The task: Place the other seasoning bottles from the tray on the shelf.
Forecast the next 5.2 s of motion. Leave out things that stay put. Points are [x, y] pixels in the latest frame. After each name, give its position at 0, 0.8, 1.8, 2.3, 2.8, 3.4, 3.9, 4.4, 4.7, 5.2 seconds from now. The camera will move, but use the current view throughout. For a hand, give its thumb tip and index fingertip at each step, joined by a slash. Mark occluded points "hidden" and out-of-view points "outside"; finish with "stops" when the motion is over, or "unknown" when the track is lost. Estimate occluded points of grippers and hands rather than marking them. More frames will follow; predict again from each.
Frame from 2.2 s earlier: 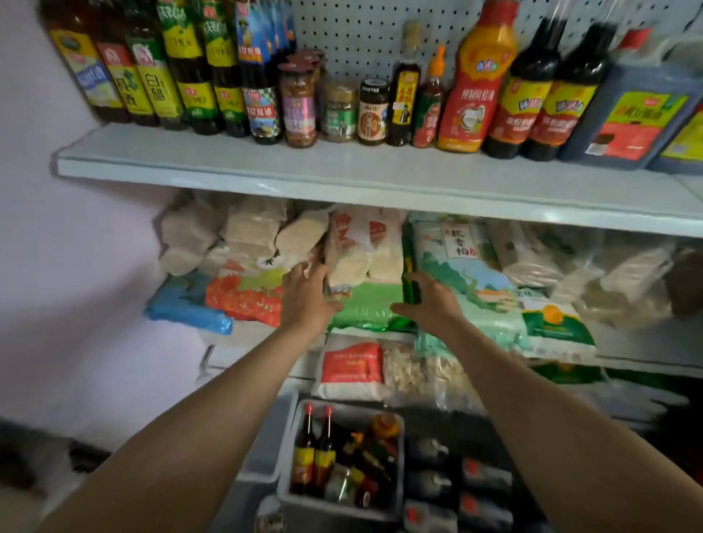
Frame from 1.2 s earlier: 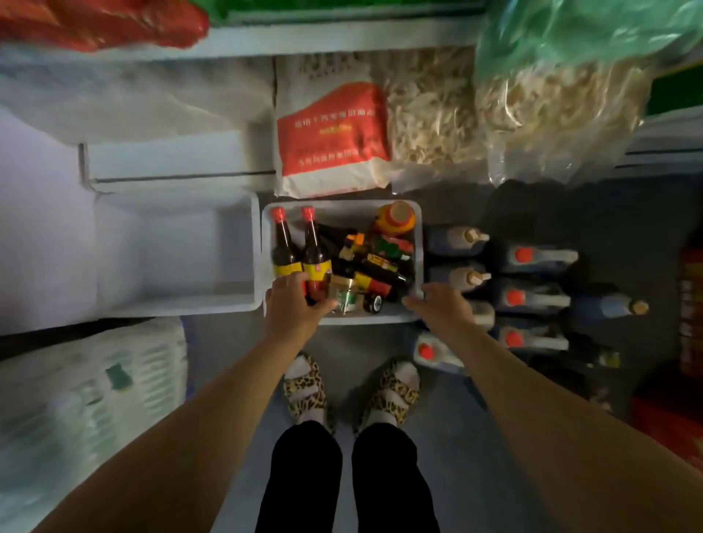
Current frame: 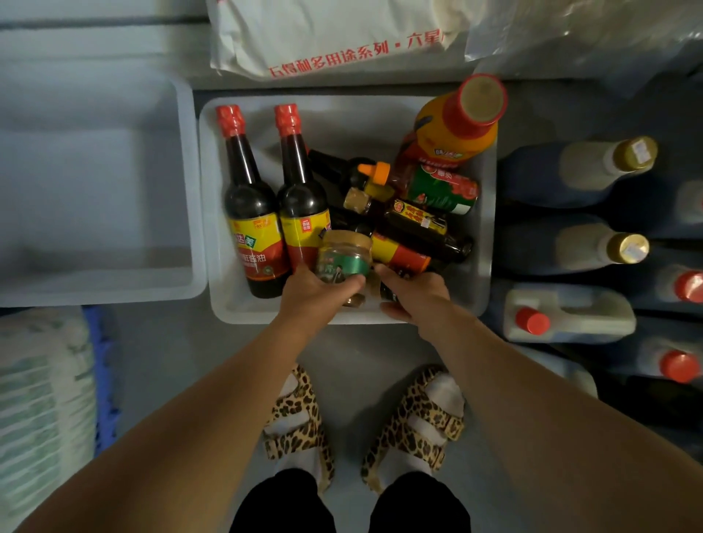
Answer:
green-label sauce jar with gold lid: [344, 264] [282, 236] hidden hidden hidden hidden hidden hidden hidden hidden
dark sauce jar with black lid: [387, 288] [405, 267] hidden hidden hidden hidden hidden hidden hidden hidden
left hand: [363, 278]/[335, 265] [303, 257]/[288, 244] unknown
right hand: [379, 267]/[404, 279] [398, 254]/[423, 265] unknown

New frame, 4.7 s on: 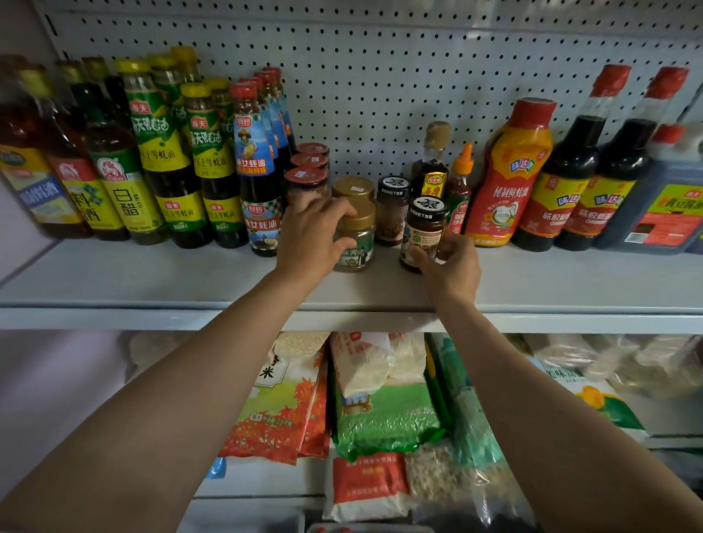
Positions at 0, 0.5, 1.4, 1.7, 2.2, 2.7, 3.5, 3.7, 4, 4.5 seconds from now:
dark sauce jar with black lid: [423, 234] [401, 230] [398, 227] stops
left hand: [355, 242]/[347, 213] [352, 259]/[320, 237] [360, 255]/[328, 250] [360, 254]/[328, 251] [359, 255]/[328, 253] [360, 254]/[329, 252] [360, 253]/[328, 254] [361, 253]/[328, 254] [356, 255]/[330, 254] [352, 249]/[324, 250]
right hand: [410, 249]/[440, 240] [400, 247]/[416, 234] [388, 245]/[410, 238] [396, 248]/[405, 234] [387, 248]/[408, 233] [395, 250]/[402, 239] [390, 248]/[408, 235] [387, 249]/[410, 234] [390, 246]/[408, 235] [392, 241]/[407, 234]

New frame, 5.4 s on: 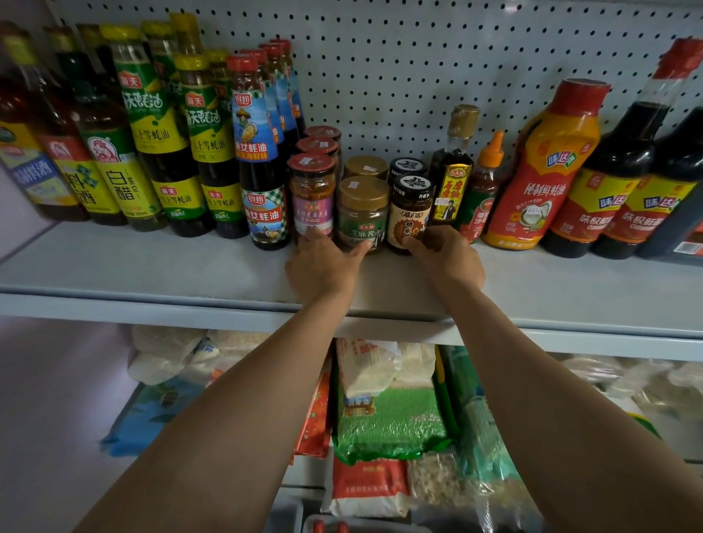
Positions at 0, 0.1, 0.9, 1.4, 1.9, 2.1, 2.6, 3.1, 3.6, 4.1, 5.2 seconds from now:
left hand: [368, 239]/[323, 238] [368, 239]/[323, 237] [365, 238]/[322, 242] [365, 238]/[324, 243] [379, 280]/[350, 265] [417, 385]/[391, 353] outside/[394, 483] outside outside outside outside
right hand: [405, 234]/[421, 232] [406, 234]/[421, 232] [408, 235]/[423, 233] [408, 234]/[420, 235] [430, 283]/[464, 260] [471, 374]/[501, 341] outside/[501, 479] outside outside outside outside

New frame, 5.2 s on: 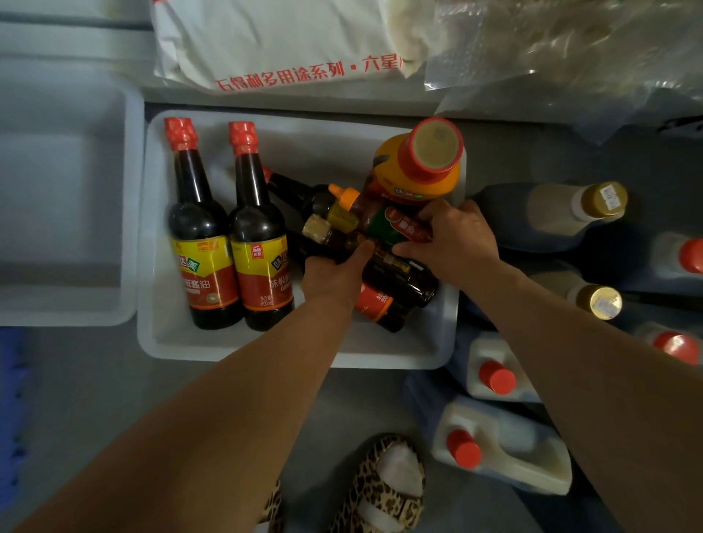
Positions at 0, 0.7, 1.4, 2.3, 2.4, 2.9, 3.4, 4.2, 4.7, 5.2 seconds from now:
slim yellow-label oil bottle with gold cap: [373, 262] [316, 281] hidden hidden hidden hidden hidden hidden hidden hidden
chili sauce bottle with orange nozzle: [387, 221] [385, 256] hidden hidden hidden hidden hidden hidden hidden hidden
left hand: [371, 239]/[348, 256] [332, 281]/[315, 266] unknown
right hand: [394, 246]/[421, 217] [383, 289]/[395, 293] unknown

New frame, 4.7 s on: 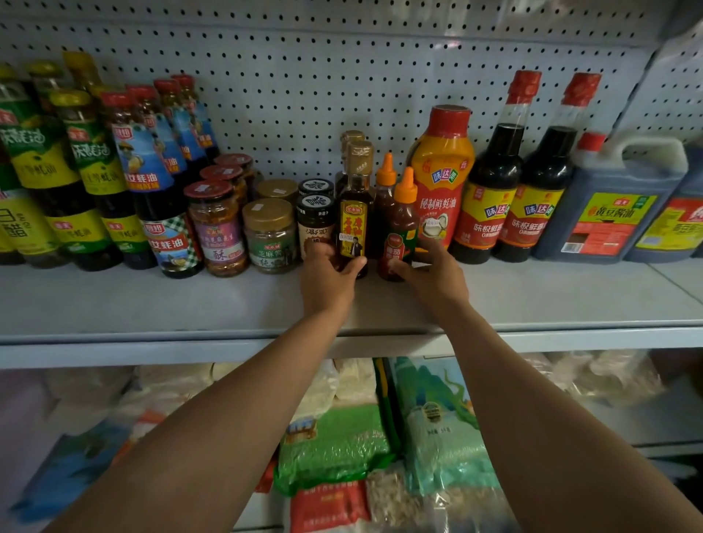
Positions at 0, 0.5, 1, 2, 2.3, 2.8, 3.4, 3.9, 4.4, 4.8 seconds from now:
chili sauce bottle with orange nozzle: [400, 229] [395, 227] [395, 226] [392, 225] [390, 224] [387, 218] [385, 216] stops
left hand: [361, 260]/[337, 254] [364, 253]/[338, 253] [360, 254]/[339, 258] [358, 259]/[338, 260] [358, 255]/[338, 259] [355, 248]/[341, 260] [354, 244]/[341, 263] [354, 243]/[339, 264] [362, 313]/[334, 298] [303, 488]/[288, 425]
right hand: [390, 259]/[413, 237] [388, 255]/[409, 241] [391, 256]/[408, 246] [389, 257]/[404, 249] [387, 254]/[402, 248] [388, 249]/[407, 251] [388, 247]/[410, 254] [387, 246]/[407, 256] [390, 312]/[406, 290] [375, 487]/[387, 417]

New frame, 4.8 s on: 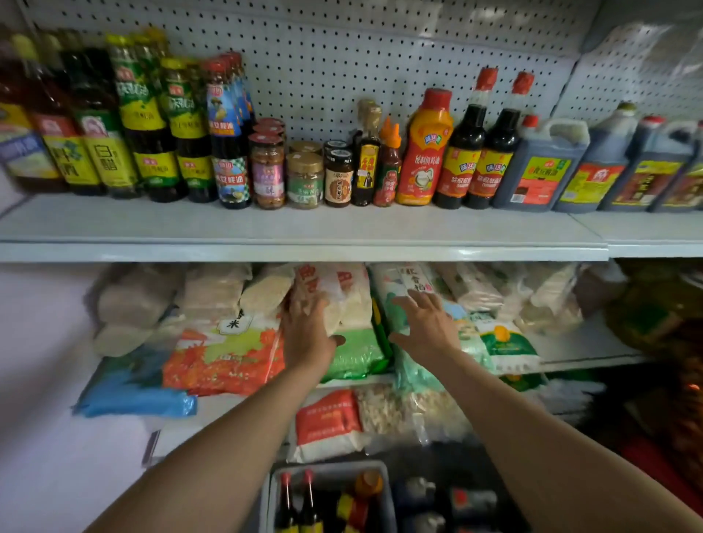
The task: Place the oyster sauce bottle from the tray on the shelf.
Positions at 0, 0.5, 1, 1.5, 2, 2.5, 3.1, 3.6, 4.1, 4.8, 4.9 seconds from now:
orange oyster sauce bottle with red cap: [368, 485] [368, 485] [368, 485] [368, 485] [368, 483] [379, 473] [399, 381] [444, 212] [456, 165] [441, 158] [441, 158]
left hand: [342, 339]/[329, 302] [313, 416]/[298, 379] [329, 487]/[316, 466] [365, 494]/[354, 474] [368, 497]/[361, 474] [381, 464]/[369, 453] [411, 345]/[387, 331] [456, 171]/[425, 147] [464, 146]/[444, 120] [448, 145]/[447, 95] [448, 144]/[446, 94]
right hand: [389, 335]/[396, 296] [360, 415]/[362, 381] [376, 486]/[384, 468] [378, 493]/[387, 480] [369, 497]/[375, 477] [383, 469]/[385, 461] [418, 387]/[420, 365] [442, 266]/[443, 248] [447, 208]/[449, 192] [430, 200]/[442, 190] [430, 200]/[441, 191]

